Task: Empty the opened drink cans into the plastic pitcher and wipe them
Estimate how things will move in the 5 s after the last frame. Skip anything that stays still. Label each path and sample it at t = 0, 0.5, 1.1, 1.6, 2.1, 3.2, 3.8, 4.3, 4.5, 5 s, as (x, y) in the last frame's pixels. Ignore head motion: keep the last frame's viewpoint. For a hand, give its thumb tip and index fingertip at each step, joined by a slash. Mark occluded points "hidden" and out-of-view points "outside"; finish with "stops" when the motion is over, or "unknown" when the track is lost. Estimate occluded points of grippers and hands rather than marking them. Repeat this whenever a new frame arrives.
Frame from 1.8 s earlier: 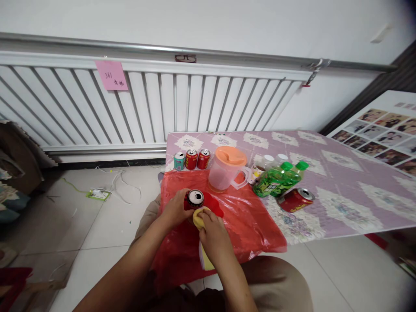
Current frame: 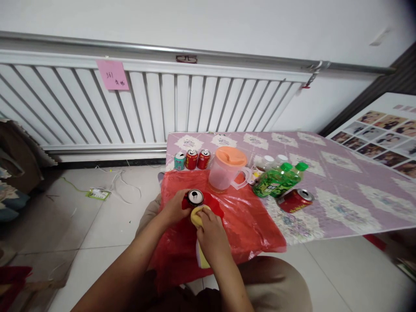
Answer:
dark red drink can: (194, 201) (194, 201) (194, 201) (194, 203) (194, 204) (218, 195) (263, 201) (277, 203) (282, 204) (284, 204)
yellow cloth: (200, 231) (203, 229) (201, 233) (241, 224) (232, 226) (236, 234) stops
left hand: (191, 208)/(193, 191) (189, 209)/(194, 190) (193, 209)/(196, 190) (190, 211)/(195, 191) (196, 212)/(188, 191) (222, 203)/(218, 184) (248, 218)/(245, 196) (240, 227)/(245, 218) (236, 229)/(241, 220) (236, 230)/(240, 221)
right hand: (204, 228)/(195, 212) (208, 226)/(200, 210) (206, 231)/(196, 214) (242, 218)/(238, 206) (236, 223)/(236, 215) (229, 212)/(234, 191) (258, 210)/(264, 196) unknown

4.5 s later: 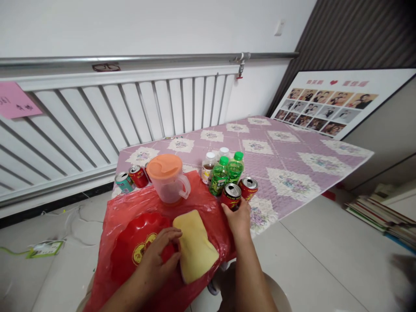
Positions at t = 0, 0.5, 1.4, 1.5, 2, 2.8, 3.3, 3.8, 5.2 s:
left hand: (175, 251)/(181, 236) (174, 253)/(180, 238) (177, 253)/(183, 240) (176, 253)/(183, 240) (175, 254)/(182, 241) (174, 252)/(181, 238) (170, 251)/(176, 238) (147, 252)/(153, 239) unknown
right hand: (224, 202)/(236, 195) (227, 205)/(238, 200) (225, 210)/(225, 212) (225, 210)/(225, 211) (253, 203)/(257, 199) (244, 202)/(244, 191) unknown

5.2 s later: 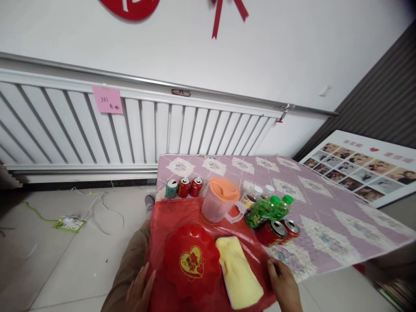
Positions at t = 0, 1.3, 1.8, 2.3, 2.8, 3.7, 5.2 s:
red drink can: (196, 186) (199, 187) (202, 175) (187, 210) (190, 248) stops
right hand: (268, 260)/(268, 262) (265, 257)/(261, 260) (265, 256)/(261, 258) (271, 259)/(267, 263) (245, 278)/(242, 275) (197, 254)/(200, 238) (237, 204)/(233, 206)

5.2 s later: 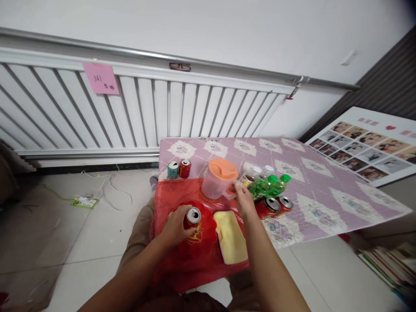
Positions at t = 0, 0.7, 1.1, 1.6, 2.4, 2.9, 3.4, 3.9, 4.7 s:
plastic pitcher with orange lid: (219, 179) (236, 171) (247, 182) (238, 216) (231, 219) (227, 217) (225, 215) stops
right hand: (236, 182)/(232, 185) (259, 174)/(255, 184) (281, 182)/(275, 191) (260, 205)/(263, 210) (238, 207)/(241, 211) (231, 204)/(239, 211) (226, 204)/(238, 210) unknown

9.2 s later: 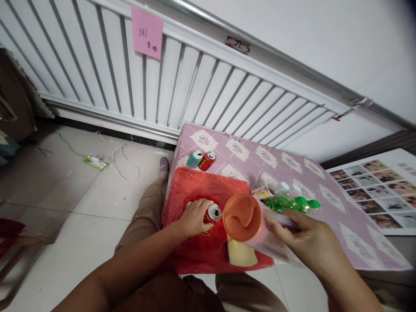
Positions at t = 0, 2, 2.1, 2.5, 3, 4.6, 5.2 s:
plastic pitcher with orange lid: (255, 226) (255, 226) (255, 226) (255, 226) (254, 226) (269, 199) (249, 179)
right hand: (265, 219)/(277, 226) (264, 219)/(276, 225) (264, 219)/(276, 225) (263, 219)/(276, 226) (262, 218)/(275, 226) (307, 205)/(301, 211) (275, 187)/(266, 195)

